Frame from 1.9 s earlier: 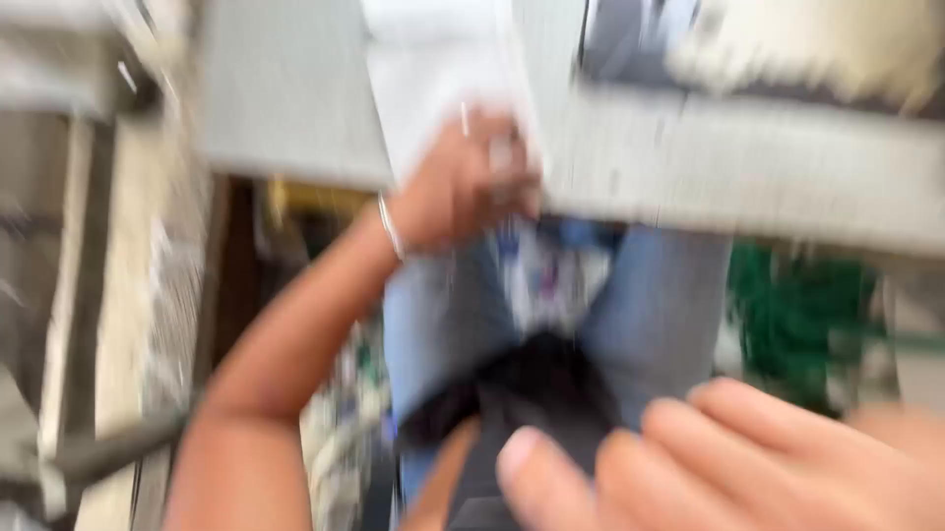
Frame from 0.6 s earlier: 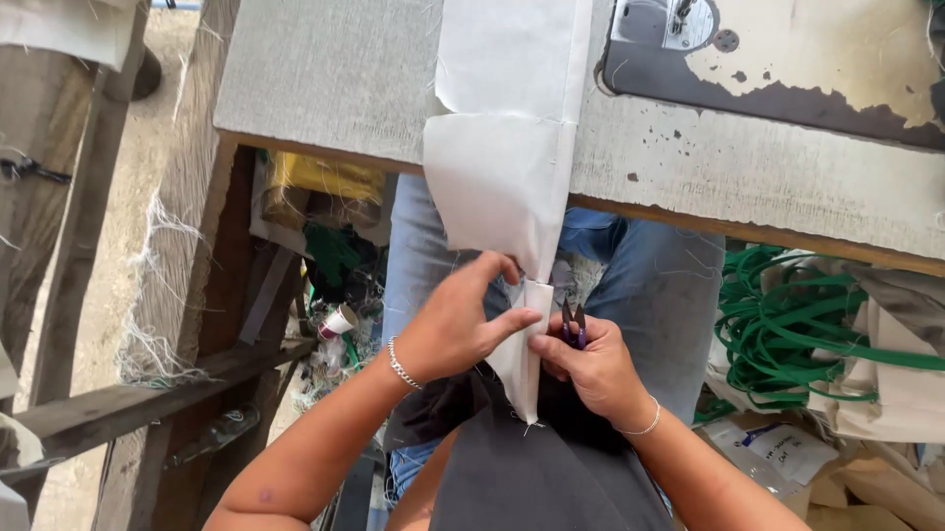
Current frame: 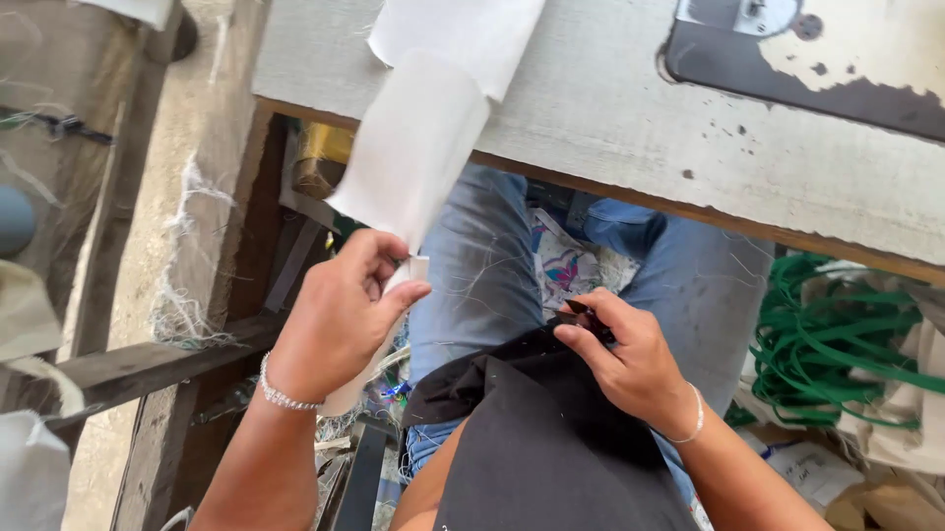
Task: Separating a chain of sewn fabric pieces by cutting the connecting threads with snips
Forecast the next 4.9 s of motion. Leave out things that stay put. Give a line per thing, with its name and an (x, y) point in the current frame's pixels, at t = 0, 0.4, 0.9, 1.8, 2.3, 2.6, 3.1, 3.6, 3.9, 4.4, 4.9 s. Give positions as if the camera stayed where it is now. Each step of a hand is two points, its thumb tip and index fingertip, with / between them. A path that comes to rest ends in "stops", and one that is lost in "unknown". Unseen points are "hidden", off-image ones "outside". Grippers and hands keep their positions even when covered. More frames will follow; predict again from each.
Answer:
purple thread snips: (579, 313) (521, 289) (513, 294) (548, 277) (585, 246) (505, 275) (525, 275) (556, 257) (559, 290) (529, 364) (526, 295)
white fabric piece: (376, 332) (480, 322) (489, 321) (338, 416) (457, 287) (457, 296) (460, 290) (457, 312) stops
white fabric piece: (413, 148) (458, 192) (469, 191) (483, 156) (483, 156) (483, 156) (483, 156) (488, 233) (513, 242) (458, 319) (440, 357)
white fabric piece: (461, 32) (493, 73) (497, 84) (515, 72) (515, 72) (515, 72) (515, 72) (507, 66) (501, 84) (477, 150) (478, 191)
white fabric piece: hidden hidden hidden hidden hidden hidden hidden hidden hidden (570, 43) (564, 79)
left hand: (427, 285)/(401, 255) (500, 321)/(481, 314) (510, 318)/(486, 310) (341, 455)/(326, 452) (491, 228)/(482, 230) (471, 248)/(462, 242) (449, 245)/(431, 214) (537, 156)/(533, 128) (554, 237)/(521, 191) (510, 255)/(509, 237) (514, 331)/(511, 298)
right hand: (560, 325)/(560, 313) (528, 293)/(526, 279) (523, 298)/(519, 290) (533, 293)/(532, 288) (546, 238)/(555, 220) (476, 296)/(481, 284) (504, 286)/(522, 288) (521, 258)/(526, 269) (526, 291)/(533, 307) (492, 378)/(503, 385) (533, 298)/(537, 280)

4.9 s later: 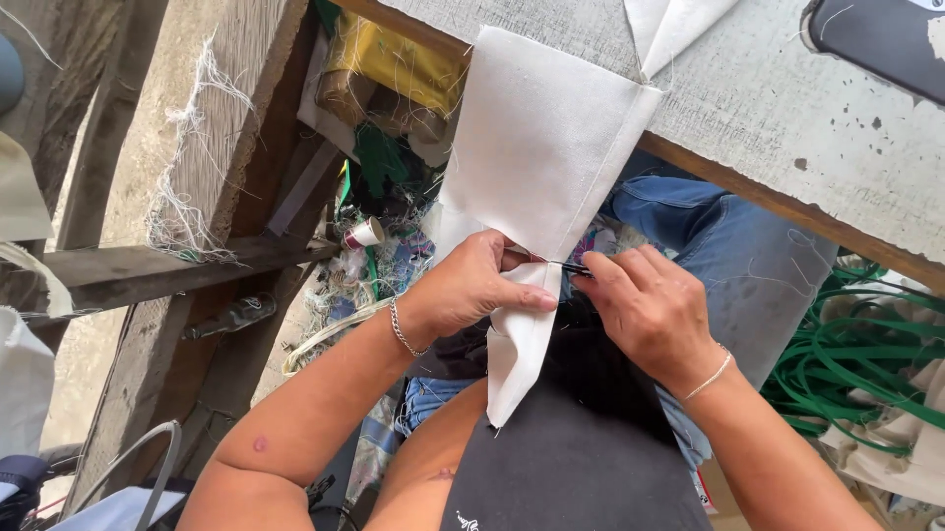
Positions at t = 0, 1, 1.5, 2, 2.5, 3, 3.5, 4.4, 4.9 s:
purple thread snips: (573, 268) (572, 268) (597, 263) (629, 257) (569, 367) (596, 272) (590, 278) (539, 251) (555, 242)
white fabric piece: (520, 336) (496, 298) (518, 203) stops
white fabric piece: (543, 143) (570, 118) (570, 118) (555, 174) (504, 300) (498, 329) (501, 327) (482, 291) (499, 264)
white fabric piece: (672, 27) (678, 2) (678, 2) outside (627, 110) (640, 143) (639, 154) (517, 77) (548, 66)
white fabric piece: hidden hidden hidden hidden outside (709, 27) (708, 36) outside hidden
left hand: (555, 306)/(551, 269) (461, 256)/(456, 245) (429, 134)/(428, 115) (655, 112)/(640, 95) (574, 250)/(565, 216) (587, 299)/(601, 199) (585, 302)/(598, 204) (524, 237)/(500, 145) (514, 190)/(526, 127)
right hand: (580, 273)/(589, 255) (546, 276)/(555, 285) (594, 219)/(589, 224) (597, 257)/(598, 267) (564, 400)/(545, 354) (604, 278)/(611, 258) (597, 284)/(594, 267) (508, 264)/(513, 253) (535, 244)/(536, 243)

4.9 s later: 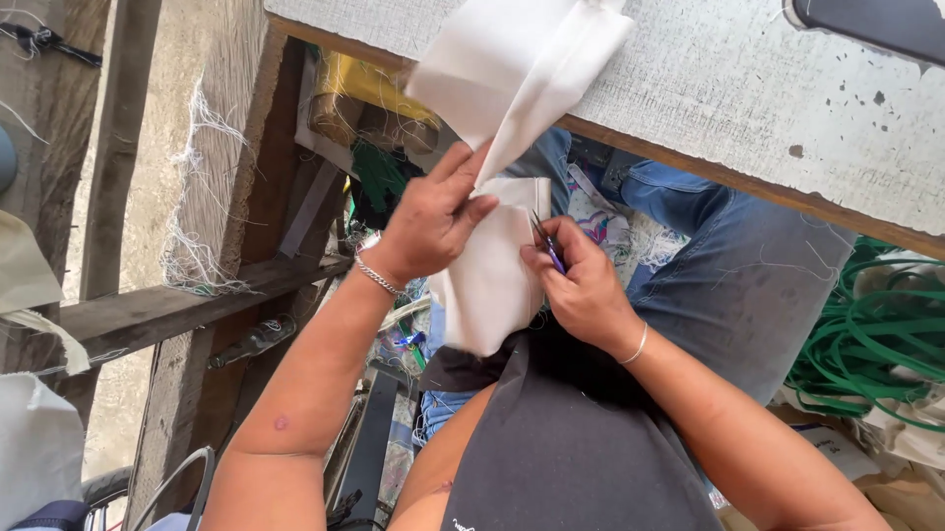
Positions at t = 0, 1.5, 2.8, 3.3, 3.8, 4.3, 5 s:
purple thread snips: (549, 246) (599, 280) (590, 291) (536, 247) (607, 251) (558, 330) (578, 286)
white fabric piece: (490, 277) (467, 212) (467, 212) hidden hidden hidden hidden
white fabric piece: (517, 74) (524, 323) (498, 342) (491, 256) (490, 208) stops
white fabric piece: hidden (646, 101) (600, 91) (550, 23) (526, 155) (541, 367) (624, 363)
white fabric piece: hidden outside (630, 5) (629, 20) (629, 33) (609, 132) (622, 132)
left hand: (498, 202)/(503, 136) (585, 251)/(556, 219) (549, 309)/(581, 197) (539, 187)/(541, 100) (485, 277)/(482, 250) (552, 287)/(520, 228) (569, 314)/(597, 245)
right hand: (529, 251)/(530, 249) (568, 298)/(578, 288) (562, 302)/(579, 279) (512, 254)/(525, 265) (590, 238)/(567, 246) (524, 348)/(532, 343) (594, 279)/(592, 269)

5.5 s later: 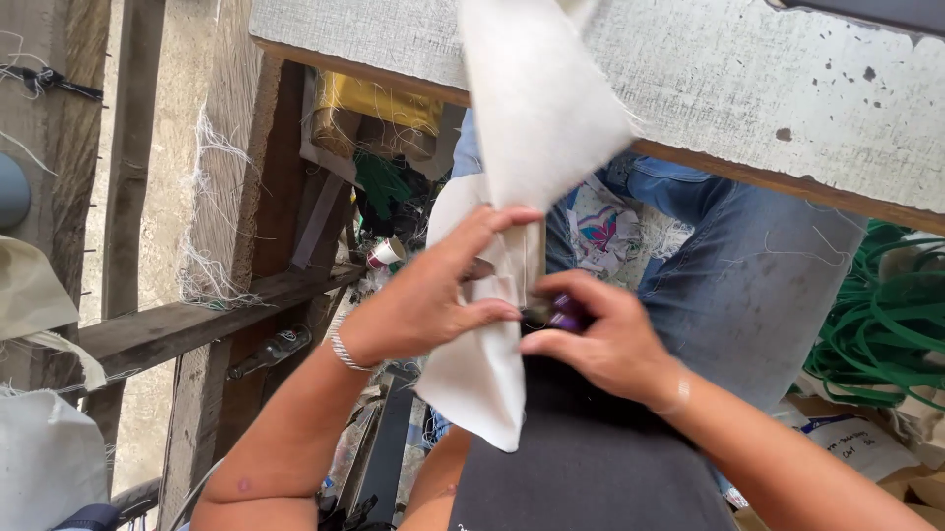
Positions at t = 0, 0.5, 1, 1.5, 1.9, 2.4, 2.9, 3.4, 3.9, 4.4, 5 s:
purple thread snips: (555, 313) (534, 252) (585, 233) (541, 270) (548, 320) (589, 281) (551, 284) (541, 285) (547, 206) (587, 263) (579, 263)
white fabric piece: (480, 369) (486, 257) (457, 208) (457, 208) (457, 208) (457, 208) (457, 208) (457, 208) hidden hidden hidden
white fabric piece: (543, 103) (552, 62) (502, 109) (492, 301) (497, 339) (496, 335) (501, 347) (471, 322) (484, 250) (464, 220) (464, 220)
white fabric piece: (611, 17) (581, 14) (559, 11) (529, 105) (540, 127) (523, 134) (532, 136) (437, 122) (431, 93) (531, 268) (501, 333)
white fabric piece: hidden hidden hidden (591, 3) (569, 19) (545, 32) (551, 30) (483, 22) (495, 12) (528, 88) (513, 128)
left hand: (528, 315)/(546, 211) (518, 217)/(537, 145) (482, 237)/(473, 218) (473, 289)/(429, 260) (530, 294)/(541, 255) (530, 300)/(547, 241) (546, 312)/(556, 228) (455, 300)/(473, 204) (467, 227)/(477, 194) (513, 304)/(517, 278) (550, 280)/(558, 209)
right hand: (525, 328)/(542, 283) (511, 255)/(522, 248) (549, 222)/(568, 222) (503, 292)/(513, 282) (518, 336)/(526, 335) (590, 285)/(589, 257) (574, 284)/(555, 265) (505, 289)/(508, 288) (531, 205)/(548, 209) (550, 266)/(552, 268) (582, 269)/(585, 237)

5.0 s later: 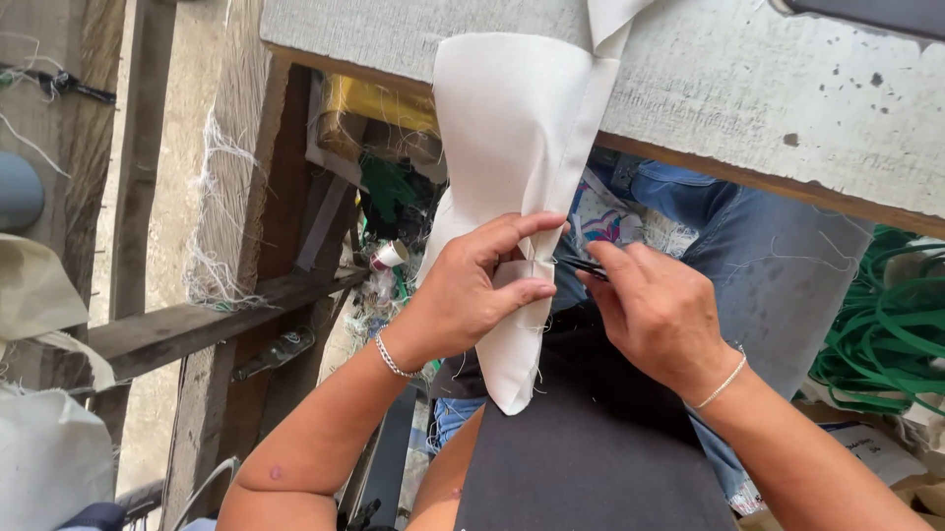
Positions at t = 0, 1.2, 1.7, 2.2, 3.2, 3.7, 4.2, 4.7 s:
purple thread snips: (585, 267) (544, 256) (558, 254) (632, 251) (624, 270) (592, 272) (627, 217) (681, 232)
white fabric piece: (514, 339) (500, 266) (493, 209) (493, 209) (493, 209) (493, 209) (493, 209) hidden
white fabric piece: (520, 133) (444, 67) (466, 109) (557, 281) (534, 338) (534, 347) (484, 375) (498, 266)
white fabric piece: (614, 18) hidden (562, 8) (649, 74) (614, 103) (628, 108) (550, 174) (604, 227)
white fabric piece: hidden hidden hidden hidden outside (670, 8) (634, 31) (674, 37)
left hand: (556, 284)/(564, 213) (530, 199)/(543, 128) (516, 234)/(527, 217) (510, 301)/(506, 299) (588, 288)/(608, 214) (592, 304)/(624, 208) (487, 366)/(534, 300) (544, 212)/(553, 186)
right hand: (588, 273)/(591, 241) (528, 265)/(536, 250) (532, 253)/(556, 252) (598, 250)/(590, 244) (622, 275)/(630, 245) (613, 273)/(604, 255) (563, 227)/(556, 219) (614, 244)/(622, 208)

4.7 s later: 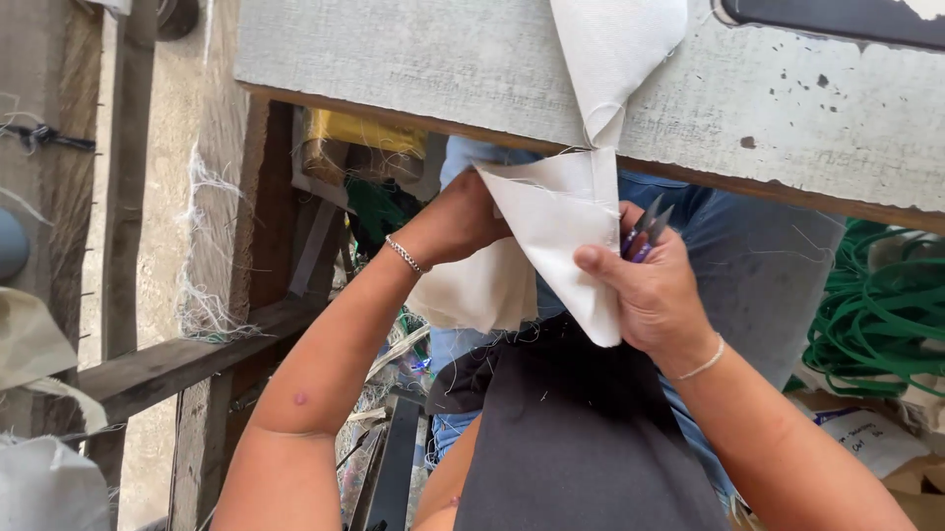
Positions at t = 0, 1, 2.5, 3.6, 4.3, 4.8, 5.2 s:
purple thread snips: (644, 235) (554, 252) (534, 262) (548, 280) (604, 261) (566, 231) (586, 238)
white fabric piece: (475, 280) (445, 217) hidden hidden hidden hidden hidden
white fabric piece: (569, 236) (520, 343) (489, 263) (452, 201) stops
white fabric piece: (617, 52) (549, 88) (469, 115) (512, 254) (493, 311) (518, 335) (496, 362)
white fabric piece: hidden outside (503, 32) (506, 77) (486, 90) (511, 97) (491, 127)
left hand: (515, 224)/(522, 199) (536, 293)/(551, 200) (485, 255)/(467, 208) (498, 237)/(468, 246) (530, 242)/(531, 206) (560, 269)/(567, 180) (540, 299)/(557, 197)
right hand: (581, 251)/(587, 216) (571, 253)/(566, 233) (501, 278)/(534, 269) (518, 274)/(519, 290) (572, 280)/(582, 231) (572, 228)/(566, 223) (583, 243)/(577, 224)

